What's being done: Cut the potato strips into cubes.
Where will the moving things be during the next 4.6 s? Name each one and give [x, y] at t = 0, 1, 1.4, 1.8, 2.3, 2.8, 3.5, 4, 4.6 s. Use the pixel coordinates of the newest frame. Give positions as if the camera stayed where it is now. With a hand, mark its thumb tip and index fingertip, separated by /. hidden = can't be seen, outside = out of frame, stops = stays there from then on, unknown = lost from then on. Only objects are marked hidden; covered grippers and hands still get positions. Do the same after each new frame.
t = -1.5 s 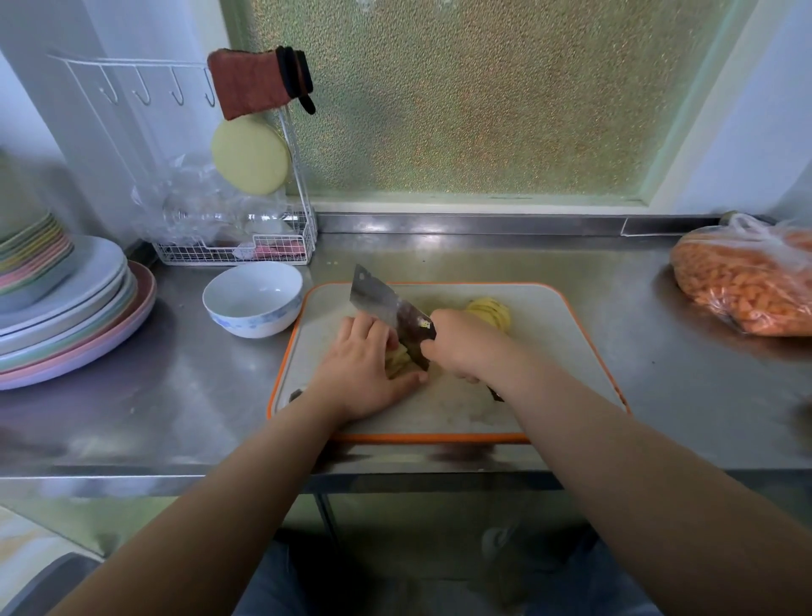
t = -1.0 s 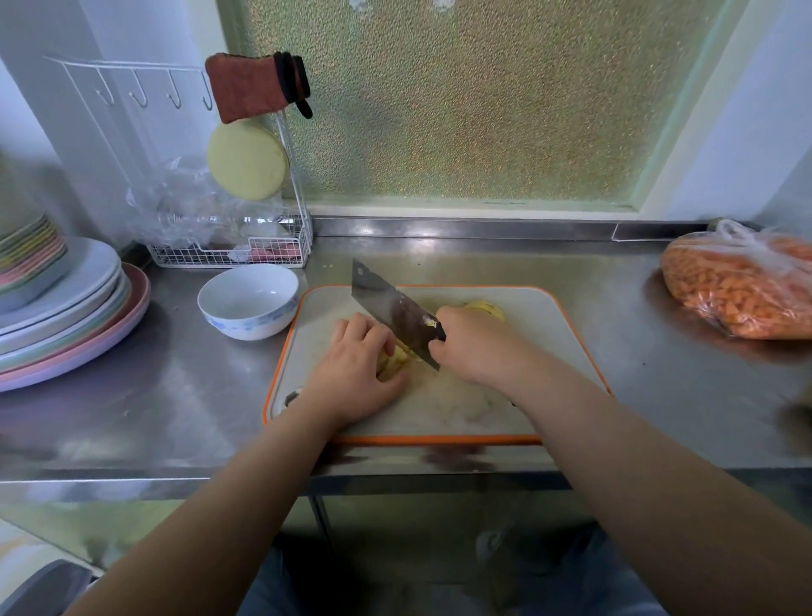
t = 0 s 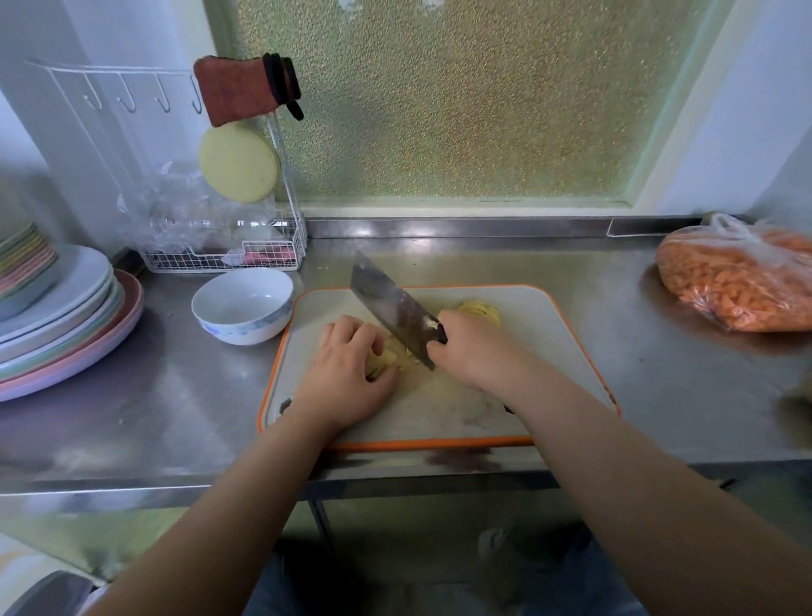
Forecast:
steel cleaver with black handle: [401, 311] [395, 332] [385, 324] [379, 338] [400, 325] [370, 339] [391, 331] [368, 347] [371, 340]
bunch of potato strips: [383, 362] [377, 370] [384, 368] [381, 376] [380, 373] [379, 378] [372, 374] [370, 382] [362, 380]
left hand: [392, 369]/[377, 353] [385, 369]/[376, 355] [378, 359]/[370, 361] [373, 365]/[373, 363] [376, 360]/[370, 360] [367, 373]/[365, 371] [367, 368]/[365, 366] [361, 376]/[357, 379] [355, 380]/[354, 378]
right hand: [430, 342]/[438, 343] [427, 357]/[435, 360] [423, 349]/[429, 349] [424, 362]/[422, 359] [432, 352]/[435, 353] [412, 361]/[414, 362] [425, 359]/[431, 362] [413, 373]/[412, 369] [407, 364]/[413, 364]

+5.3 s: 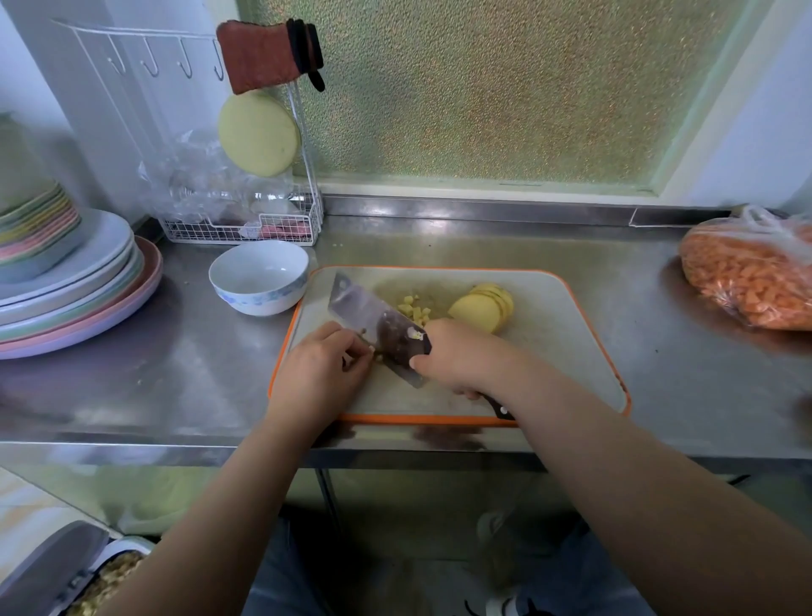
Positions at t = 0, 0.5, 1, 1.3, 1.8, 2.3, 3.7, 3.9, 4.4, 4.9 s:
steel cleaver with black handle: [382, 326] [373, 317] [372, 330] [374, 319] [364, 331] [373, 331] [367, 336] [379, 329] [404, 321] [420, 331]
pile of diced potato: [414, 311] [414, 311] [414, 311] [414, 311] [414, 311] [414, 311] [414, 311] [413, 310] [431, 309] [441, 311]
left hand: [365, 357]/[359, 361] [356, 358]/[355, 360] [359, 357]/[353, 360] [353, 363]/[346, 358] [349, 364]/[348, 364] [354, 354]/[352, 352] [319, 313]/[329, 301] [322, 331]/[344, 306] [309, 330]/[327, 307] [431, 268]/[430, 232]
right hand: [416, 353]/[426, 356] [410, 338]/[416, 334] [407, 357]/[414, 356] [405, 346]/[413, 344] [400, 358]/[405, 354] [410, 359]/[415, 356] [404, 365]/[417, 370] [414, 359]/[423, 365] [439, 350]/[452, 364] [447, 357]/[467, 359]

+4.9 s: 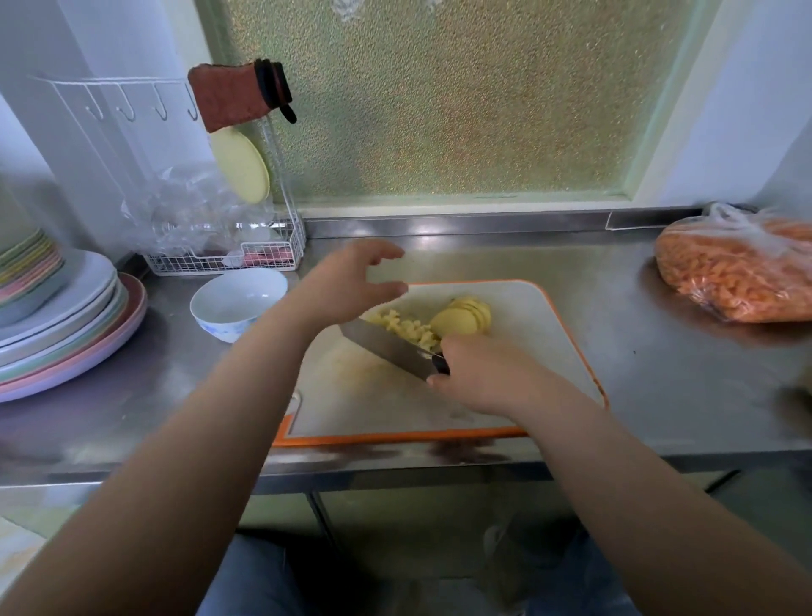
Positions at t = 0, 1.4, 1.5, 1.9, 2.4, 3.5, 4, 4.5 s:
steel cleaver with black handle: [396, 348] [382, 334] [381, 335] [436, 330] [484, 317] [487, 294] [515, 350] [549, 333]
pile of diced potato: [409, 329] [415, 323] [413, 325] hidden hidden [499, 323] stops
stack of potato slices: [461, 319] [351, 238] [328, 273] [334, 317] [344, 328] [357, 325] stops
left hand: [403, 286]/[401, 251] [376, 235]/[345, 221] [351, 266]/[317, 258] [353, 315]/[324, 302] [360, 319]/[332, 310] [388, 296]/[348, 245] [526, 364]/[531, 312] [519, 357]/[499, 294]
right hand: [423, 373]/[443, 373] [404, 349]/[430, 382] [402, 347]/[421, 377] [456, 345]/[471, 376] [507, 334]/[518, 366] [534, 317]/[545, 318] [530, 359]/[557, 345] [592, 361]/[621, 347]

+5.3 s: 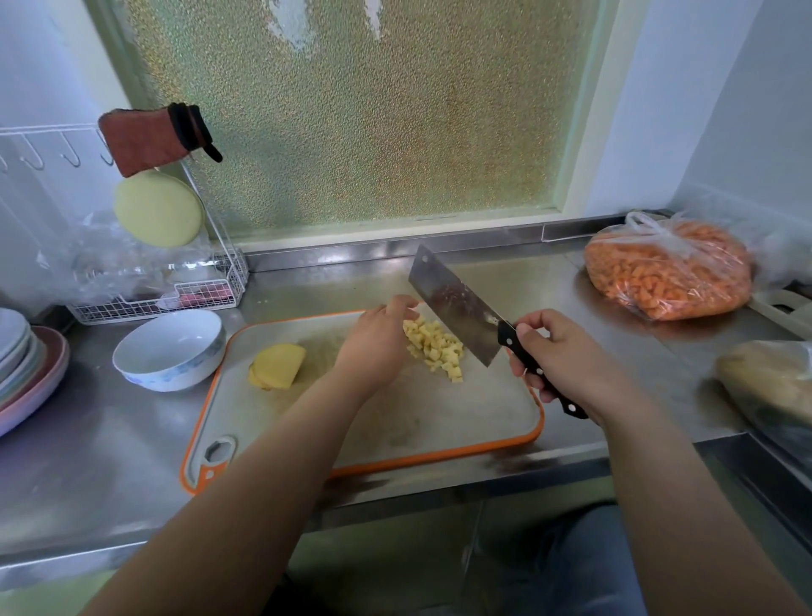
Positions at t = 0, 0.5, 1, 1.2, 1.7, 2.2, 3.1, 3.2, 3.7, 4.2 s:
steel cleaver with black handle: [458, 305] [448, 295] [399, 291] [379, 301] [360, 312] [347, 322] [361, 366] [366, 365] [378, 360] [380, 358]
stack of potato slices: [277, 366] [277, 366] [279, 355] [286, 362] [279, 370] [272, 364] [333, 400] [337, 397] [349, 394] [353, 392]
left hand: [390, 334]/[413, 304] [404, 349]/[417, 306] [300, 355]/[261, 351] [302, 373]/[286, 351] [289, 381]/[292, 354] [286, 377]/[275, 361] [342, 425]/[337, 392] [348, 421]/[343, 391] [385, 408]/[361, 391] [387, 400]/[365, 391]
right hand: [520, 324]/[511, 331] [503, 316]/[490, 328] [437, 325]/[436, 327] [415, 335]/[417, 335] [400, 347]/[402, 346] [388, 353]/[389, 350] [400, 378]/[415, 385] [402, 376]/[420, 388] [417, 374]/[426, 384] [413, 368]/[429, 377]

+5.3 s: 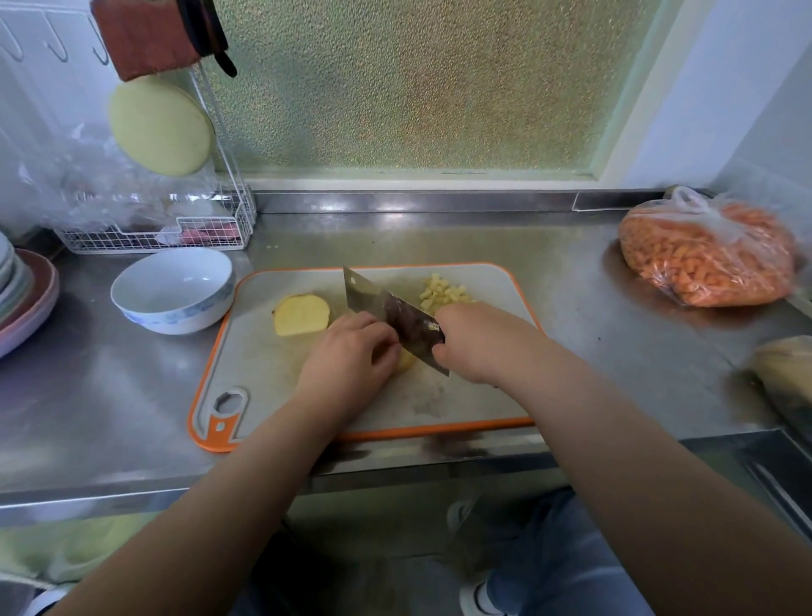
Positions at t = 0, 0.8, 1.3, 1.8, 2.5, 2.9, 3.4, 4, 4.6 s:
steel cleaver with black handle: [398, 316] [407, 311] [391, 320] [387, 322] [402, 309] [393, 325] [387, 326] [394, 320] [386, 329]
left hand: [395, 344]/[394, 346] [389, 351]/[385, 357] [390, 349]/[390, 350] [391, 347]/[391, 346] [385, 353]/[381, 357] stops
right hand: [441, 340]/[444, 341] [442, 342]/[451, 348] [435, 346]/[442, 348] [439, 338]/[442, 350] [436, 342]/[445, 348] [436, 354]/[441, 355] [440, 353]/[444, 364] [435, 350]/[442, 356] [441, 353]/[438, 358]

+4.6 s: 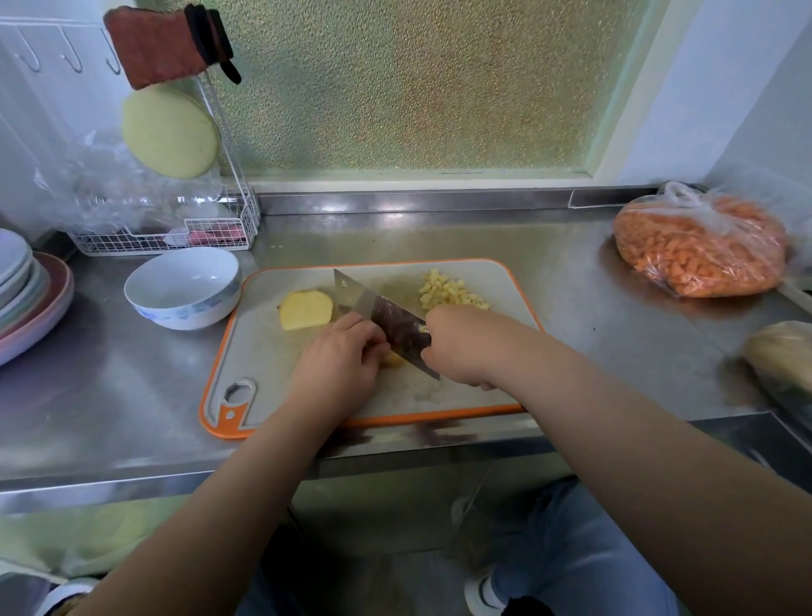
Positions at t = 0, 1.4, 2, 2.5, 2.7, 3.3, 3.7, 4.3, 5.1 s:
steel cleaver with black handle: [387, 320] [387, 324] [384, 329] [385, 338] [376, 335] [373, 321] [374, 295] [393, 323] [459, 278]
stack of potato slices: [391, 357] [383, 359] [382, 360] [384, 351] [384, 351] [384, 351] [384, 351] [384, 351] [417, 341]
left hand: [384, 343]/[383, 343] [376, 349]/[375, 350] [376, 350]/[376, 352] [399, 298]/[404, 290] [396, 316]/[396, 314] [382, 313]/[390, 316] [384, 298]/[381, 298] [400, 307]/[403, 311] [410, 367]/[434, 312]
right hand: [439, 342]/[437, 347] [433, 353]/[436, 360] [419, 363]/[431, 373] [413, 353]/[426, 358] [410, 352]/[420, 353] [411, 333]/[423, 323] [408, 310]/[431, 301] [437, 341]/[456, 329] [485, 286]/[504, 318]

